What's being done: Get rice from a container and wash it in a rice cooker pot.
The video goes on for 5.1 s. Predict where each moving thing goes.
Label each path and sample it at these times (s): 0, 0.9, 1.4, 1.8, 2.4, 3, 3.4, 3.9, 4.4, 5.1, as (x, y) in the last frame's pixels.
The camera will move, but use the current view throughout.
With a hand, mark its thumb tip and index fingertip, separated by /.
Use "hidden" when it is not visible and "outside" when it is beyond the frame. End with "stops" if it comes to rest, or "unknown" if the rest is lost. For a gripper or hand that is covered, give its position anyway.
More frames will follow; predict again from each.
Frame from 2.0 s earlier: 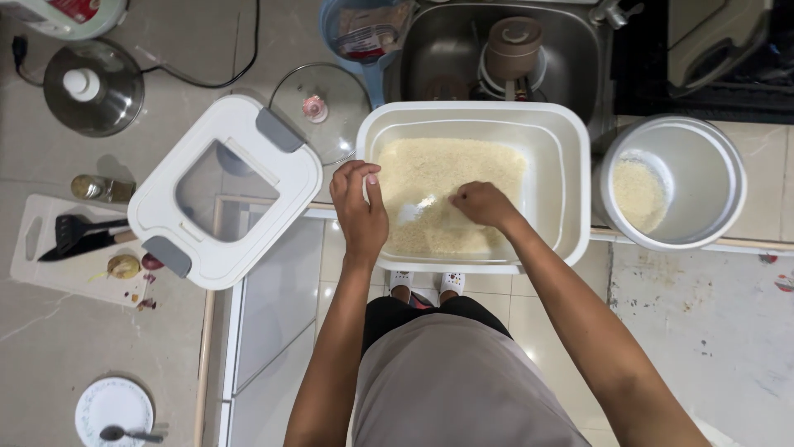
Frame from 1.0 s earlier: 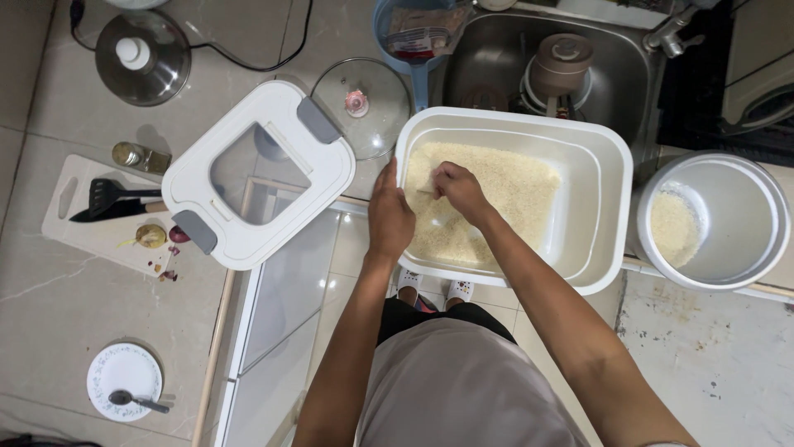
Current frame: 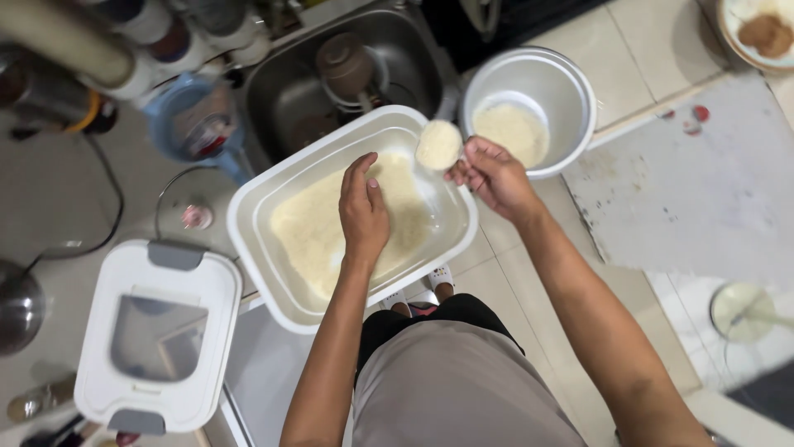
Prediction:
white lid with clear window and gray latches: (159, 337) (159, 337) (159, 337) (159, 337) (159, 337) (159, 337) (114, 337) (80, 351) (53, 371) (214, 278)
clear plastic measuring cup: (438, 147) (564, 108) (548, 97) (355, 173) (335, 243) hidden hidden hidden hidden hidden
left hand: (371, 180)/(373, 155) (413, 176)/(414, 154) (376, 181)/(375, 160) (303, 211)/(286, 189) (254, 284)/(230, 272) (235, 325)/(237, 320) (203, 371)/(202, 387) (128, 418)/(112, 426) (98, 444)/(87, 442) (183, 334)/(180, 320)
right hand: (470, 145)/(467, 162) (542, 143)/(549, 145) (521, 131)/(528, 130) (366, 197)/(375, 191) (334, 241)/(338, 229) (271, 273)/(270, 265) (160, 321)/(153, 318) (147, 244)/(120, 230) (111, 243)/(103, 232) (361, 182)/(359, 166)

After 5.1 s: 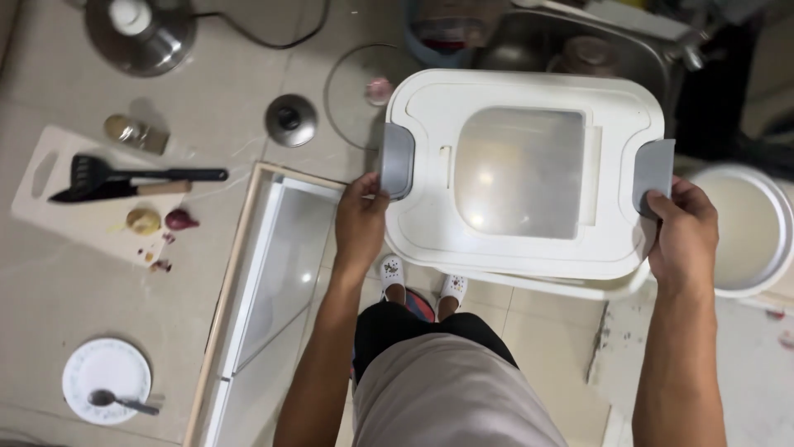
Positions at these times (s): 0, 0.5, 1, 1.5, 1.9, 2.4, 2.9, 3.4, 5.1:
white plastic rice container: (527, 205) (527, 205) (527, 205) (527, 205) (527, 205) (524, 199) (527, 203) (545, 219) (456, 202)
white lid with clear window and gray latches: (524, 173) (566, 193) (565, 198) (566, 197) (561, 196) (555, 198) (548, 201) (554, 221) (451, 216)
left hand: (385, 189)/(380, 173) (427, 193)/(420, 179) (423, 195)/(416, 181) (441, 197)/(419, 181) (432, 191)/(421, 170) (426, 169)/(429, 162) (409, 173)/(419, 171) (419, 168)/(434, 163) (360, 286)/(350, 264)
right hand: (654, 188)/(658, 174) (659, 226)/(666, 215) (653, 232)/(653, 223) (641, 229)/(656, 224) (647, 225)/(651, 219) (655, 222)/(635, 227) (652, 227)/(638, 225) (647, 268)/(636, 259) unknown

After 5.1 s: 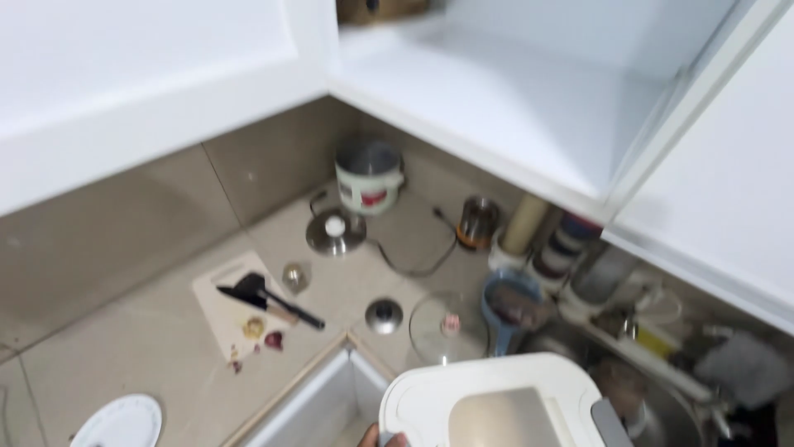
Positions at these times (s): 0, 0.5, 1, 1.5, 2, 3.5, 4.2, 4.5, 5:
white plastic rice container: (502, 420) (482, 329) (448, 183) (440, 106) (453, 57) (467, 45) (531, 2) (530, 14) (544, 18)
white lid with clear window and gray latches: (502, 412) (482, 319) (447, 161) outside outside outside outside outside outside

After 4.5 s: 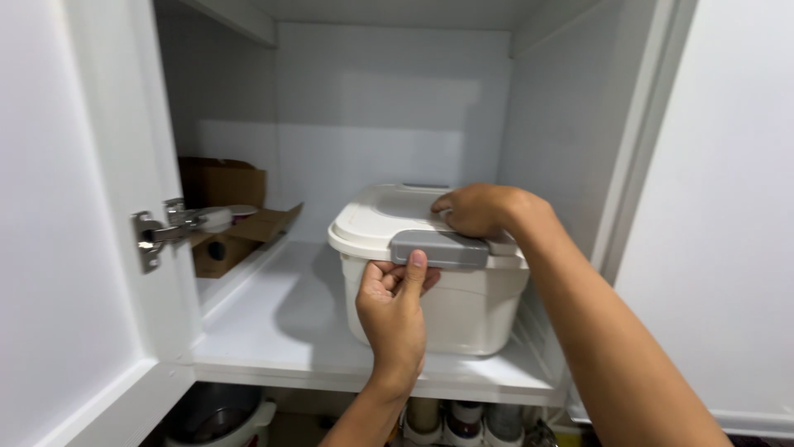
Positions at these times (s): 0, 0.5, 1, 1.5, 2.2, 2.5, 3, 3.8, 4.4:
white plastic rice container: (432, 279) (440, 273) (457, 282) (486, 365) hidden hidden hidden hidden hidden
white lid with clear window and gray latches: (431, 217) (440, 218) (452, 226) hidden hidden hidden hidden hidden hidden
left hand: (418, 251)/(419, 256) (436, 251)/(433, 257) (418, 274)/(426, 278) outside outside outside outside outside outside
right hand: (453, 220)/(435, 210) (471, 218)/(451, 212) (460, 230)/(456, 228) (547, 426)/(536, 419) outside outside outside outside outside

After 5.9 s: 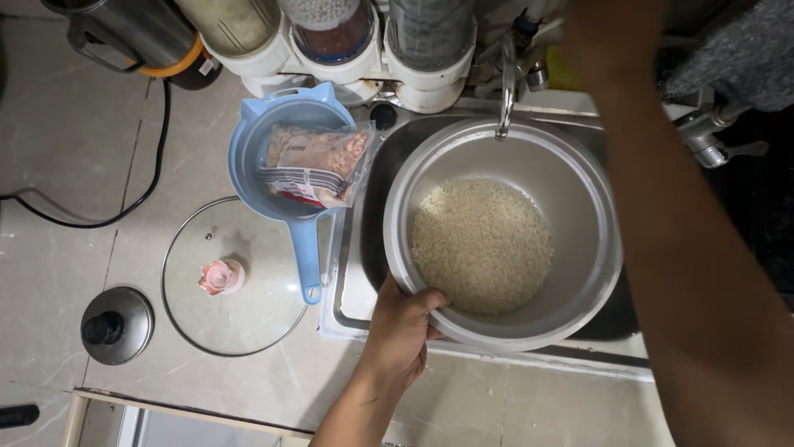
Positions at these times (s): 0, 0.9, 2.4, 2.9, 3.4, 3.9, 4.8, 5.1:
left hand: (442, 295)/(434, 261) (445, 300)/(439, 268) (447, 292)/(439, 261) (450, 295)/(436, 254) (456, 295)/(442, 258) (461, 294)/(433, 244) (459, 293)/(436, 250) (468, 299)/(463, 268)
right hand: outside (494, 191)/(495, 174) (449, 269)/(449, 235) (430, 277)/(431, 208) (451, 280)/(444, 265) (433, 262)/(441, 201) (460, 284)/(475, 231) (452, 268)/(461, 255)

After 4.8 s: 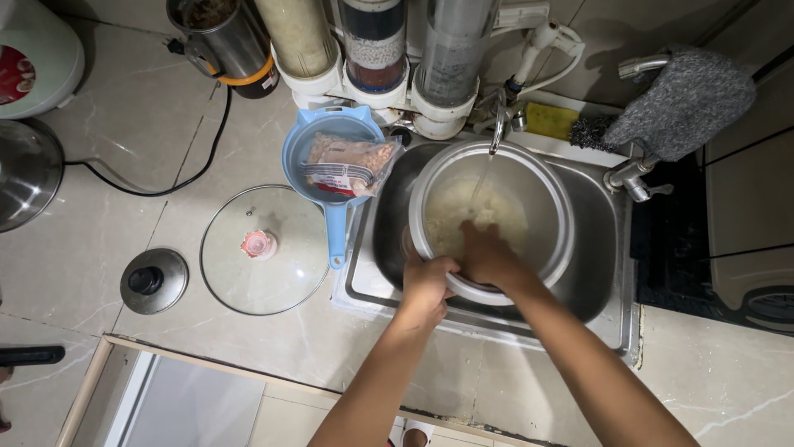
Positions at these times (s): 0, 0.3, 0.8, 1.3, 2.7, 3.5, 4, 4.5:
left hand: (452, 266)/(436, 234) (459, 270)/(456, 250) (452, 271)/(446, 245) stops
right hand: (451, 266)/(465, 227) (446, 252)/(453, 244) (450, 267)/(429, 236) (444, 241)/(451, 193) (453, 251)/(459, 243) (432, 243)/(439, 235) (438, 263)/(423, 248) (453, 250)/(473, 206)

